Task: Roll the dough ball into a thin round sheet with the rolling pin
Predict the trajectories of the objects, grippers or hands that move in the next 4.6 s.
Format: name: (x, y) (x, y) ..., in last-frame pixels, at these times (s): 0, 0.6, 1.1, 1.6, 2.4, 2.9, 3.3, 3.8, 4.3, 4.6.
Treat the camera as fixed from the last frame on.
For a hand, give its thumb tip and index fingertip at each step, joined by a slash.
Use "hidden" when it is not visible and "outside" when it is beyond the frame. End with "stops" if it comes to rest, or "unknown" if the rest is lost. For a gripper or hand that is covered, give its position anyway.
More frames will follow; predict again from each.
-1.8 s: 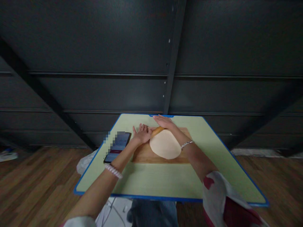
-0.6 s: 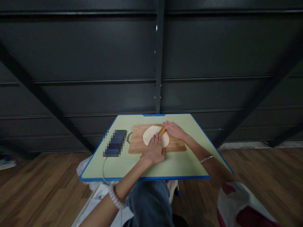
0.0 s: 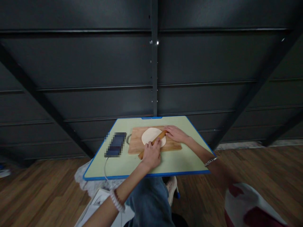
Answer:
wooden rolling pin: (156, 141) (157, 143) (166, 118) (164, 119) (167, 122) (167, 123) (167, 123) (171, 121) (164, 124) (165, 122)
left hand: (159, 154)/(161, 141) (145, 144)/(148, 137) (146, 132)/(147, 133) unknown
right hand: (166, 134)/(163, 130) (170, 142)/(170, 138) (171, 128)/(171, 132) (166, 123)/(163, 127) (168, 122)/(166, 128) unknown

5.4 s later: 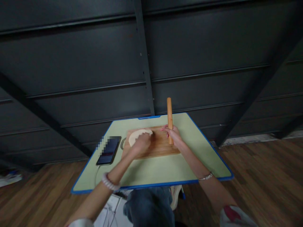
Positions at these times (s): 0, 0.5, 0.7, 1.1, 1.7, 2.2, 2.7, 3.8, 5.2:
wooden rolling pin: (170, 120) (169, 121) (170, 120) (168, 122) (152, 133) (150, 137) (151, 142) (152, 135) (152, 145)
right hand: (162, 129)/(165, 127) (162, 129)/(164, 127) (164, 127)/(166, 127) (164, 124)/(166, 130) (158, 137)/(160, 133) (159, 133)/(158, 129) (158, 135)/(155, 130) (155, 127)/(157, 123) (160, 148)/(159, 141)

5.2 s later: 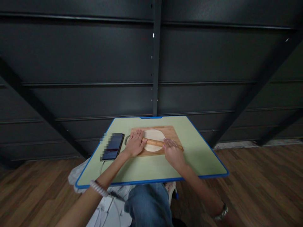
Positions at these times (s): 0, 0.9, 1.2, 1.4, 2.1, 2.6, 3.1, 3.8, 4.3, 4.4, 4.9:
wooden rolling pin: (157, 143) (157, 133) (159, 131) (159, 132) (154, 140) (149, 143) (148, 145) (151, 146) (144, 140) (143, 139) (141, 136)
left hand: (146, 140)/(144, 132) (156, 122)/(152, 126) (156, 119)/(154, 123) (155, 122)/(155, 121) (146, 132)/(148, 128) (139, 141)/(143, 137) (135, 150)/(139, 143) (143, 167)/(143, 155) (143, 147)/(133, 138) (140, 144)/(131, 136) (137, 138)/(129, 132)
right hand: (165, 146)/(164, 140) (165, 127)/(165, 127) (166, 123)/(168, 124) (166, 124)/(168, 123) (159, 143)/(160, 137) (160, 148)/(155, 145) (159, 146)/(155, 145) (155, 137)/(151, 137) (139, 132)/(137, 129) (137, 130)/(135, 127) (137, 124)/(142, 121)

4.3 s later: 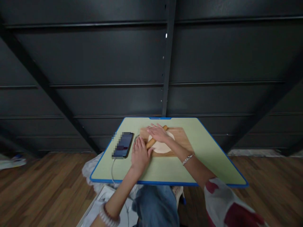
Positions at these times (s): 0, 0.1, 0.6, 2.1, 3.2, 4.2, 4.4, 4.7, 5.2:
wooden rolling pin: (153, 141) (152, 139) (150, 136) (165, 146) (165, 151) (165, 136) (164, 134) stops
left hand: (152, 147)/(142, 138) (150, 144)/(141, 136) (146, 138)/(139, 132) (153, 156)/(158, 146) (154, 156)/(154, 146) (162, 128)/(159, 129) (163, 125)/(158, 130) (162, 122)/(158, 126) (160, 124)/(158, 122)
right hand: (149, 132)/(146, 130) (146, 130)/(144, 127) (147, 124)/(151, 121) (178, 138)/(176, 137) (182, 154)/(176, 148) (172, 125)/(173, 129) (172, 122)/(174, 127) (172, 120)/(173, 123) (171, 125)/(172, 125)

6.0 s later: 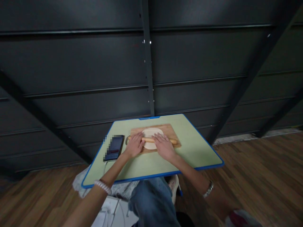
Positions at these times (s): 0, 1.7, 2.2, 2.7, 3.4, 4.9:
wooden rolling pin: (152, 140) (150, 129) (150, 128) (150, 131) (152, 138) (145, 133)
left hand: (144, 141)/(144, 135) (150, 123)/(148, 126) (149, 122)/(147, 124) (151, 126)/(151, 123) (154, 142)/(154, 137) (140, 130)/(134, 127)

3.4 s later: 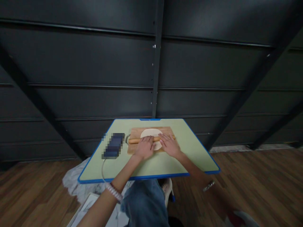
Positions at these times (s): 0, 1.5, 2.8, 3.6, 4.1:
wooden rolling pin: (152, 139) (145, 134) (150, 138) (158, 142) (157, 144)
left hand: (155, 144)/(154, 138) (141, 130)/(135, 126) (152, 145)/(144, 137) (155, 152)/(154, 144) (157, 154)/(158, 146)
right hand: (161, 140)/(158, 135) (145, 124)/(144, 122) (155, 129)/(151, 127) (165, 132)/(161, 131) (158, 134)/(158, 129)

